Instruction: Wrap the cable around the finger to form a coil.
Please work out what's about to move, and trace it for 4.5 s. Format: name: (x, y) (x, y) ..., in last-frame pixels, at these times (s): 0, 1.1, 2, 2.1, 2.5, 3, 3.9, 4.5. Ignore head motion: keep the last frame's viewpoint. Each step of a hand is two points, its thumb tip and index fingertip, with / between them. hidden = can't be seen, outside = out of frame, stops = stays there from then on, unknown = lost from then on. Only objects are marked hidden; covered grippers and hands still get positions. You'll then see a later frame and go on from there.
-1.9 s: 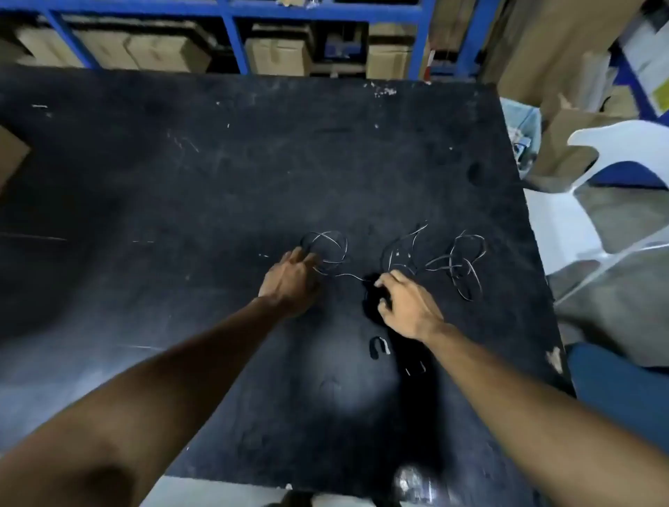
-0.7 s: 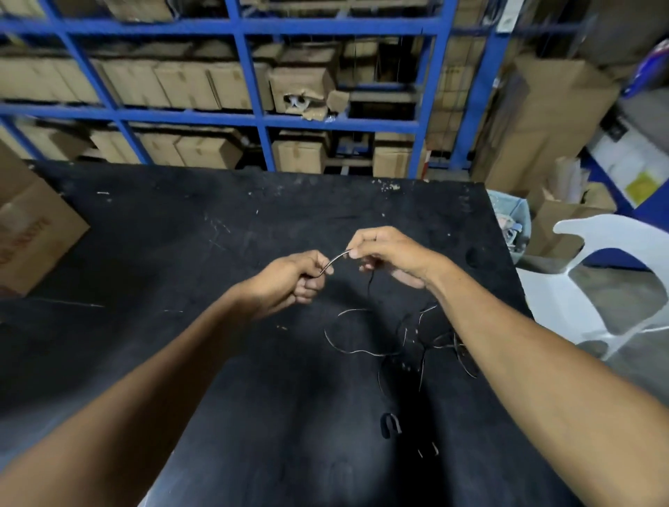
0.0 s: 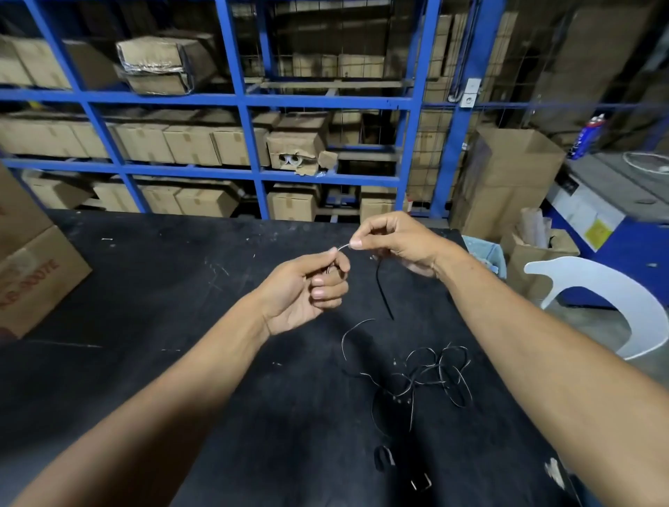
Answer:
black cable: (392, 335) (432, 319) (420, 315) (438, 303) (380, 247) (331, 214) (367, 229) (336, 212)
left hand: (341, 257)/(348, 271) (362, 233)/(389, 248) (340, 202)/(364, 207) (362, 225)/(377, 234) (372, 203)/(410, 204) (326, 165)/(352, 159) (367, 185)/(406, 184) (347, 177)/(367, 194)
right hand: (353, 247)/(354, 248) (383, 206)/(385, 217) (370, 249)/(367, 257) (377, 231)/(378, 228) (389, 202)/(380, 196) (355, 271)/(343, 280) (381, 209)/(370, 213) (369, 232)/(361, 239)

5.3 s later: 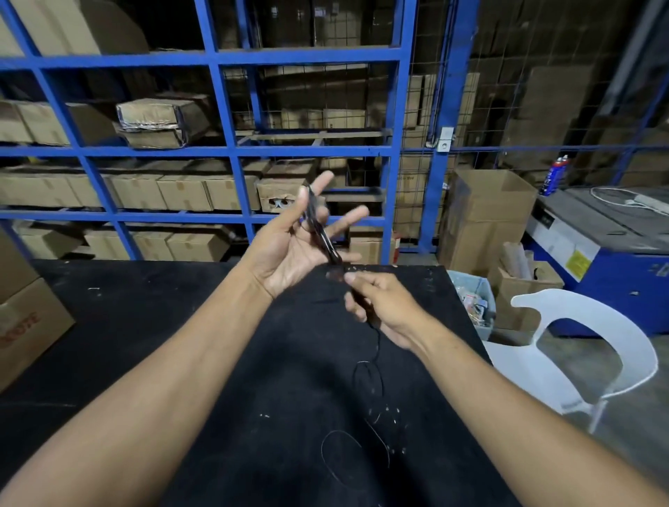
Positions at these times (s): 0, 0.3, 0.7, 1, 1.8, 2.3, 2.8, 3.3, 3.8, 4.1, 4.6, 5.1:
black cable: (324, 238) (308, 243) (324, 281) (327, 243) (308, 280) (320, 266) (299, 236) (315, 270) (315, 235) (286, 213) (313, 278) (309, 241)
left hand: (310, 194)/(337, 183) (320, 212)/(335, 239) (337, 253)/(363, 268) (321, 203)/(359, 201) (321, 260)/(328, 282) (313, 226)/(354, 230) (302, 204)/(320, 206) (323, 237)/(355, 251) (301, 194)/(341, 198) (272, 178)/(299, 176) (328, 244)/(355, 266) (304, 206)/(341, 205)
right hand: (349, 278)/(332, 279) (330, 288)/(326, 298) (359, 234)/(359, 231) (347, 245)/(337, 247) (323, 270)/(326, 275) (343, 253)/(332, 247) (314, 284)/(309, 291) (344, 224)/(345, 219) (345, 259)/(334, 253) (316, 289)/(302, 291) (339, 243)/(345, 238) (338, 288)/(325, 290)

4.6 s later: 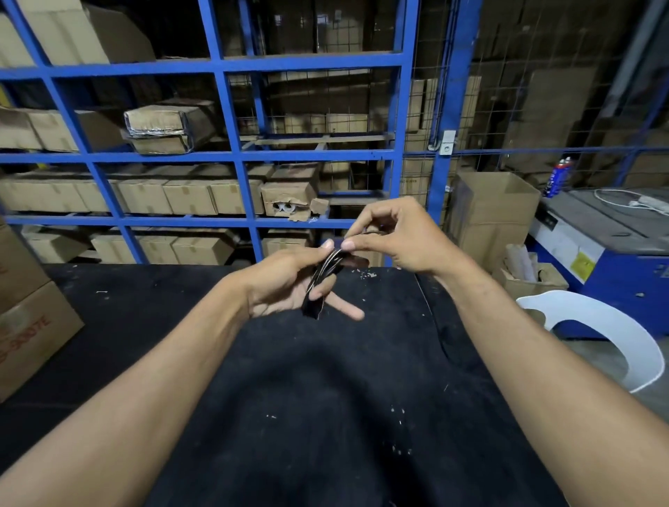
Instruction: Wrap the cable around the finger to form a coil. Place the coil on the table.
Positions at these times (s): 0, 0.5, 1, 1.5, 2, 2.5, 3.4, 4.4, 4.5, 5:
black cable: (321, 278) (317, 243) (308, 275) (316, 285) (322, 264) (319, 281) (322, 292) (355, 334) (356, 338) (357, 361)
left hand: (335, 245)/(361, 266) (312, 209)/(348, 207) (323, 249)/(341, 259) (320, 248)/(367, 258) (316, 226)/(352, 223) (307, 245)/(337, 250) (307, 260)/(297, 286) (360, 293)/(350, 326) (360, 300)/(345, 328) (356, 329)/(356, 352)
right hand: (346, 244)/(352, 239) (345, 288)/(332, 290) (338, 275)/(330, 278) (356, 239)/(352, 236) (345, 286)/(337, 284) (343, 304)/(335, 302) (336, 295)/(330, 301) (359, 316)/(364, 322) (361, 321)/(367, 311) (362, 340)/(364, 337)

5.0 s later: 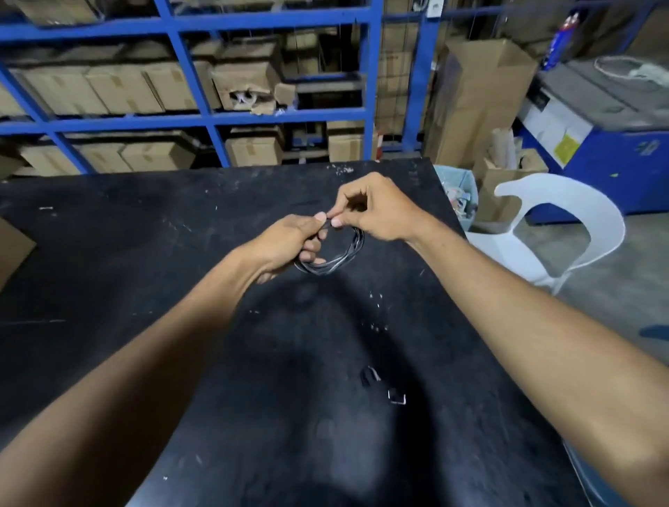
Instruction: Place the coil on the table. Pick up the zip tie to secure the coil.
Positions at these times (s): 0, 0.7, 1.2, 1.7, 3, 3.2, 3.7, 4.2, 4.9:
black cable: (329, 248) (334, 322) (329, 340) (336, 283) (364, 259) (365, 258) (359, 260) (363, 282) (364, 278)
black strap tie with buckle: (370, 375) (370, 375) (363, 351) (357, 281) (363, 242) (362, 242) (360, 243) (367, 254) (371, 240)
left hand: (327, 214)/(327, 238) (335, 296)/(324, 320) (326, 316)/(319, 334) (326, 267)/(323, 286) (357, 255)/(351, 273) (359, 255)/(350, 269) (353, 253)/(349, 261) (362, 261)/(360, 273) (363, 256)/(368, 253)
right hand: (334, 226)/(335, 222) (391, 370)/(381, 361) (374, 369)/(365, 369) (369, 288)/(374, 287) (363, 264)/(373, 263) (367, 264)/(370, 262) (373, 266)/(368, 274) (395, 258)/(371, 249) (385, 254)/(374, 238)

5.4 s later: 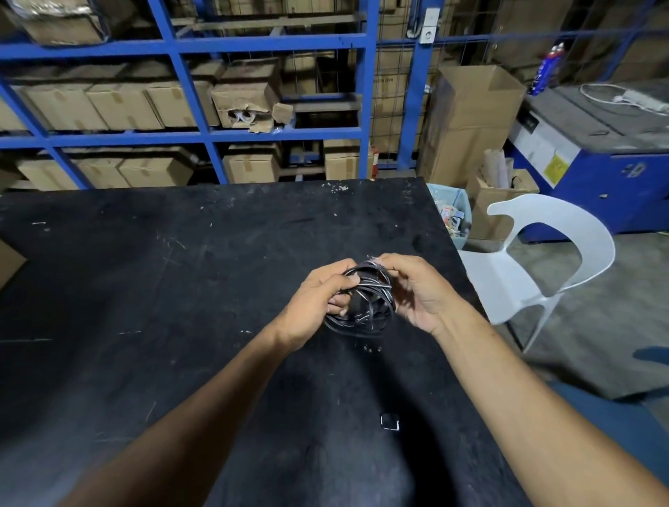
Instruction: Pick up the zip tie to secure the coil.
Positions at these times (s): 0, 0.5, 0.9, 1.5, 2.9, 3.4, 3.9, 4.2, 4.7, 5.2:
black cable: (360, 300) (350, 320) (343, 323) (356, 329) (339, 283) (350, 297) (362, 316) (356, 294) (360, 303) (348, 332)
black strap tie with buckle: (368, 267) (357, 284) (348, 292) (364, 295) (312, 251) (319, 287) (336, 311) (346, 324) (352, 329) (331, 360)
left hand: (358, 282)/(352, 286) (351, 295)/(343, 310) (339, 301)/(348, 317) (353, 295)/(363, 322) (318, 260)/(332, 276) (302, 281)/(312, 277) (367, 277)/(357, 305) (342, 262)/(344, 287) (356, 268)/(356, 296) (343, 306)/(333, 331)
right hand: (368, 266)/(367, 269) (366, 282)/(358, 279) (355, 324)/(352, 301) (370, 297)/(373, 290) (352, 297)/(359, 288) (365, 297)/(371, 294) (365, 298)/(375, 278) (362, 279)/(369, 271) (364, 286)/(368, 281) (402, 317)/(396, 319)

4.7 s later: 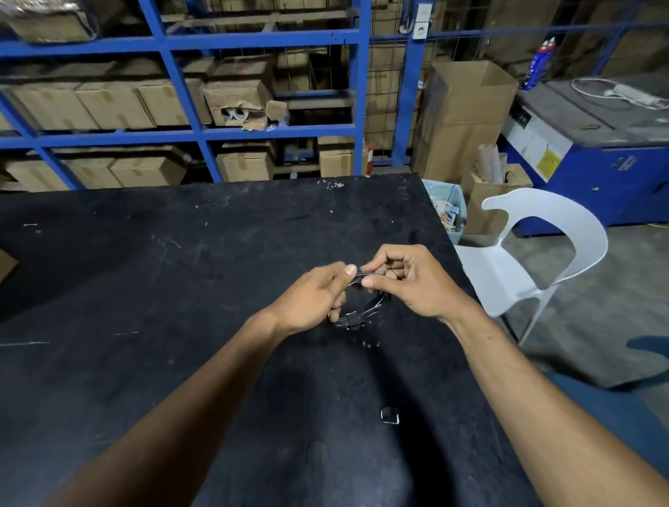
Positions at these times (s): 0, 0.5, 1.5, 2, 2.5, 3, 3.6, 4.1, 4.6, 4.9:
black cable: (359, 298) (347, 327) (341, 364) (355, 327) (368, 310) (388, 306) (383, 317) (384, 319) (367, 307) (357, 300)
black strap tie with buckle: (351, 323) (330, 355) (332, 390) (347, 358) hidden hidden hidden hidden (377, 339) (376, 331)
black strap tie with buckle: (389, 415) (389, 415) (390, 384) (360, 336) (370, 315) (384, 283) (395, 299) (390, 302) (356, 272) (332, 274)
left hand: (354, 263)/(355, 291) (342, 301)/(333, 326) (335, 339)/(337, 361) (341, 305)/(345, 327) (352, 292)/(352, 313) (368, 283)/(373, 316) (375, 301)/(368, 318) (375, 306)/(371, 322) (359, 278)/(368, 286) (341, 279)/(352, 285)
right hand: (363, 280)/(367, 275) (400, 311)/(395, 313) (389, 405)/(393, 403) (374, 356)/(383, 357) (365, 331)/(372, 331) (389, 320)/(393, 323) (400, 307)/(397, 303) (393, 300)/(391, 298) (370, 298)/(370, 278) (368, 304)/(376, 314)

